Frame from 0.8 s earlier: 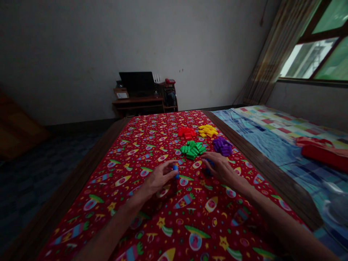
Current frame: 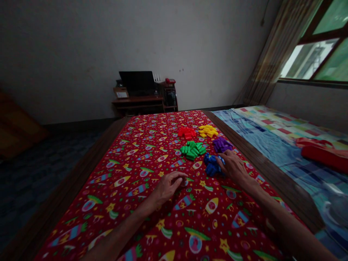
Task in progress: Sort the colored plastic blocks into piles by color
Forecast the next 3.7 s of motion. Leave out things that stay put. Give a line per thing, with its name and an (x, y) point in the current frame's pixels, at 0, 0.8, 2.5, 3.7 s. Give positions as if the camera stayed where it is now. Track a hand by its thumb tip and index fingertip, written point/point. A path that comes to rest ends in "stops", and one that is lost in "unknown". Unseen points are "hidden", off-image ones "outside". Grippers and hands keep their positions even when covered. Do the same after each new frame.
pile of blue blocks: (214, 165) (213, 167) (207, 182) (207, 182)
left hand: (183, 178)/(187, 179) (182, 180)/(186, 181) (99, 164)/(95, 161) (99, 167)/(94, 163)
right hand: (216, 158)/(217, 160) (207, 160)/(207, 165) (244, 137)/(238, 141) (244, 138)/(238, 142)

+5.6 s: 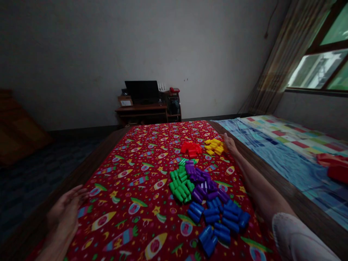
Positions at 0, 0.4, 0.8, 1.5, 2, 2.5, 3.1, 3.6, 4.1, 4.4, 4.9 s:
pile of red blocks: (191, 149) (191, 149) (162, 167) (154, 171) (154, 171) hidden hidden hidden hidden hidden hidden
pile of yellow blocks: (214, 147) (204, 151) (188, 166) (187, 172) (187, 172) hidden hidden hidden hidden hidden hidden
pile of green blocks: (181, 184) (181, 184) (181, 184) (173, 204) (169, 198) hidden hidden hidden hidden hidden hidden
pile of purple blocks: (204, 184) (204, 184) (204, 191) (207, 191) (196, 182) hidden hidden hidden hidden hidden hidden
heap of mixed colored blocks: hidden hidden hidden hidden hidden (164, 180) (153, 192) (141, 199) (134, 188) (139, 186) (130, 195)
left hand: (81, 195)/(81, 189) (81, 195)/(81, 189) (84, 196)/(82, 190) (156, 202)/(162, 186) (215, 217)/(215, 205) (149, 183)/(150, 172) (153, 218)/(142, 185) (127, 204)/(117, 177) (128, 191)/(127, 180) (116, 189)/(113, 176) (123, 163)/(132, 164)
right hand: (224, 131)/(219, 137) (199, 135)/(196, 140) (174, 151)/(168, 160) (235, 185)/(225, 175) (210, 177)/(203, 169) (186, 156)/(181, 153) (154, 158)/(151, 163) (167, 207)/(162, 180) (135, 194)/(135, 178) (146, 148)/(149, 146) (122, 170)/(122, 175)

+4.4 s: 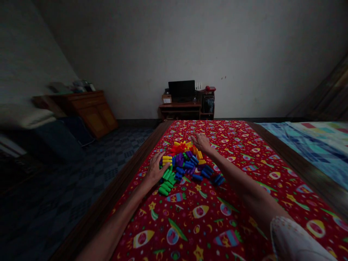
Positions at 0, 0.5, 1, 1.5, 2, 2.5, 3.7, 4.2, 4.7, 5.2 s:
heap of mixed colored blocks: (182, 165) (178, 170) (182, 173) (181, 181) (180, 179) (176, 177) (180, 177) (186, 180) (192, 179) (195, 185)
left hand: (168, 163)/(166, 154) (174, 145)/(177, 148) (171, 141)/(171, 139) (182, 154)/(186, 152) (173, 197)/(173, 174) (168, 160)/(166, 148) (171, 142)/(174, 139) (208, 150)/(211, 151) (211, 140)/(210, 137) (228, 164)/(232, 163)
right hand: (190, 136)/(191, 136) (177, 149)/(173, 153) (190, 140)/(189, 142) (188, 159)/(182, 159) (195, 192)/(193, 165) (181, 164)/(176, 156) (230, 157)/(226, 161) (234, 153)/(229, 157) (245, 151)/(240, 152) (248, 151)/(243, 152)

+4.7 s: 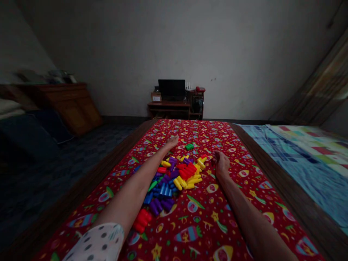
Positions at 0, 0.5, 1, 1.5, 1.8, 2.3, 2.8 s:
heap of mixed colored blocks: (171, 178) (170, 185) (169, 181) (183, 184) (183, 182) (187, 173) (190, 172)
left hand: (190, 140)/(190, 138) (199, 163)/(205, 162) (144, 197)/(141, 173) (198, 177)/(195, 153) (169, 217)/(177, 186) (201, 190)/(204, 168) (151, 154)/(154, 150)

